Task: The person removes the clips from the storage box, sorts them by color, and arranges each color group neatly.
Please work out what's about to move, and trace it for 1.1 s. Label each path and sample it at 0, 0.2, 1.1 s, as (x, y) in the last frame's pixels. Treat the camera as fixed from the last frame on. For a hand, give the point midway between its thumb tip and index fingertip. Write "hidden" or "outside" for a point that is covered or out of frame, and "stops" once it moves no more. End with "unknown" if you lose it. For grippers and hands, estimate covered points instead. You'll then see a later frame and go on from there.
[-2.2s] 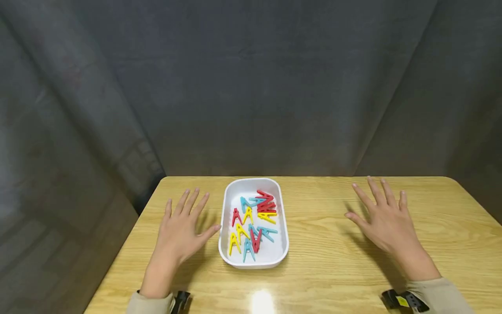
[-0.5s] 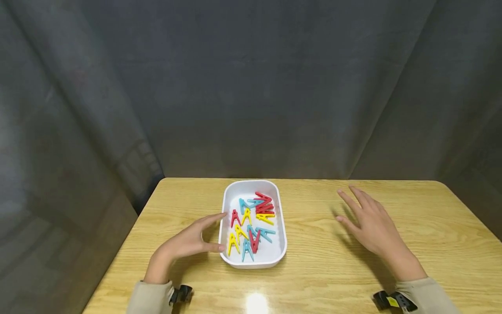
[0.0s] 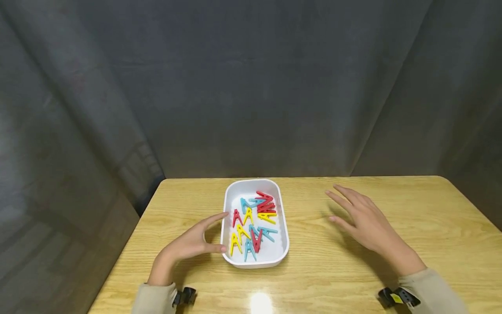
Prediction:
right hand: (332, 206) (324, 208) (273, 227)

